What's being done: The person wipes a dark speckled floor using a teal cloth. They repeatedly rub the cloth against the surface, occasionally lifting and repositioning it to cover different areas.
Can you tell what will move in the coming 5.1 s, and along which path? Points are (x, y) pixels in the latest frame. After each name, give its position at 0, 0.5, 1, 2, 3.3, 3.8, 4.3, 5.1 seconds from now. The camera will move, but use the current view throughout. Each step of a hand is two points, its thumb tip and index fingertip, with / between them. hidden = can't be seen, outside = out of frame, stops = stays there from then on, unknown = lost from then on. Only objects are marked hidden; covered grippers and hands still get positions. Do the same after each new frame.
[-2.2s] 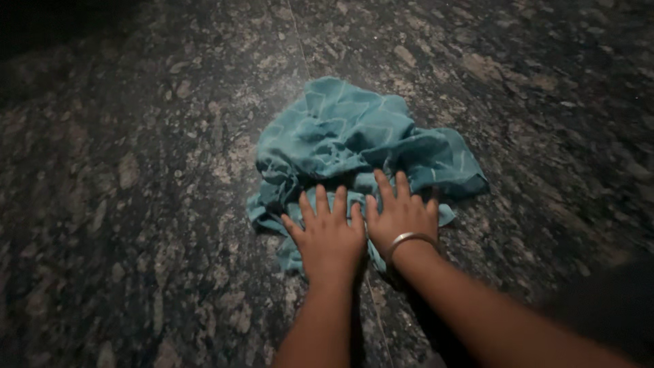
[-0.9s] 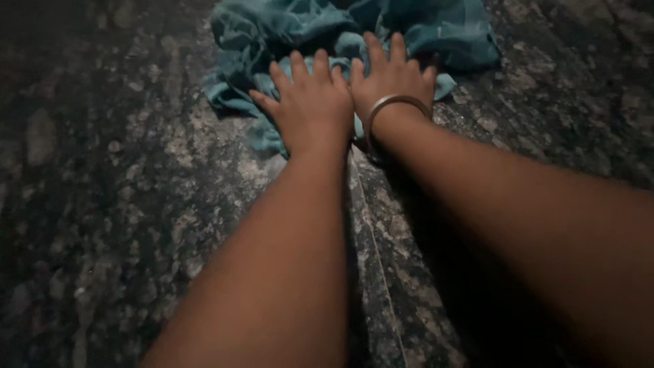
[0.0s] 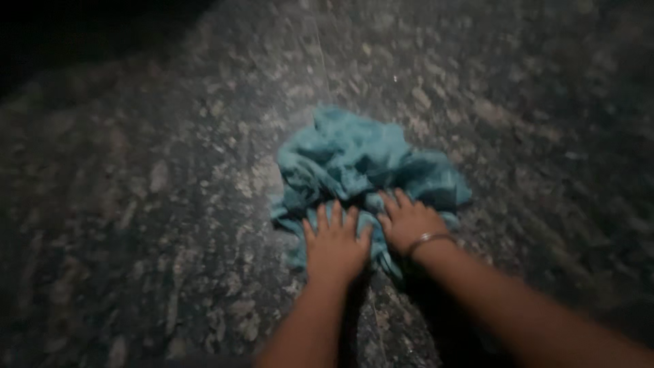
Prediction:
teal cloth: (366, 184) (360, 193) (337, 85) outside (308, 135) (369, 176) (368, 130) (394, 189)
left hand: (370, 226)/(352, 203) (339, 191)/(300, 167) outside/(253, 49) outside (272, 104)/(260, 105) (320, 148)/(317, 152) (339, 175)/(328, 165) (321, 180)/(315, 159)
right hand: (384, 220)/(386, 193) (383, 136)/(385, 149) outside/(401, 20) outside (355, 106)/(382, 73) (330, 208)/(340, 174) (339, 155)/(345, 130) (364, 222)/(364, 186)

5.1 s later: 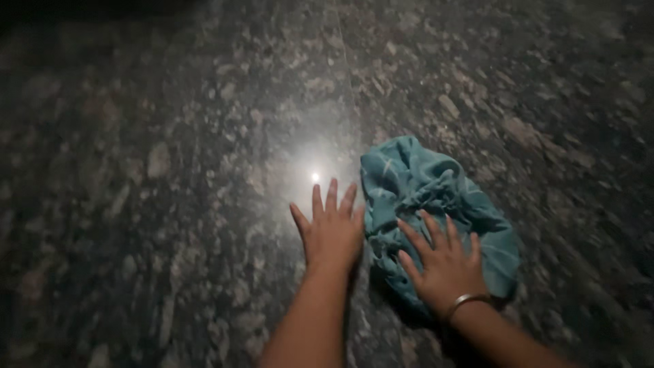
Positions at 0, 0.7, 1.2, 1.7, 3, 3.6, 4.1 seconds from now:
teal cloth: (437, 223) (406, 126) (541, 204) hidden (516, 172) (405, 149) (535, 223)
left hand: (360, 208)/(352, 183) (363, 207)/(350, 183) (358, 207)/(347, 183) (357, 201)/(345, 178) (347, 216)/(330, 195) (349, 217)/(331, 191) (340, 217)/(324, 196)
right hand: (401, 255)/(402, 216) (373, 147)/(378, 123) (496, 226)/(507, 200) unknown

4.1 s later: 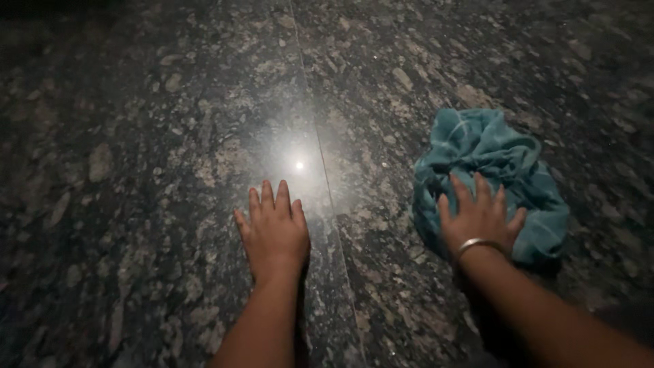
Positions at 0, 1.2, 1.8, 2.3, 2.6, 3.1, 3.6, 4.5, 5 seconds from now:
teal cloth: (488, 186) (416, 179) (498, 83) (338, 105) (404, 148) (529, 118) (364, 91) (558, 132) (414, 82)
left hand: (294, 202)/(277, 181) (298, 201)/(282, 179) (306, 201)/(287, 178) (304, 198)/(287, 177) (299, 199)/(282, 178) (305, 209)/(286, 183) (309, 201)/(288, 178) stops
right hand: (441, 197)/(457, 172) (386, 208)/(387, 175) (473, 100)/(492, 86) (308, 130)/(311, 106) (379, 180)/(379, 149) (498, 128)/(522, 119) (331, 107)/(341, 87) (548, 137)/(569, 132) (374, 101)/(387, 82)

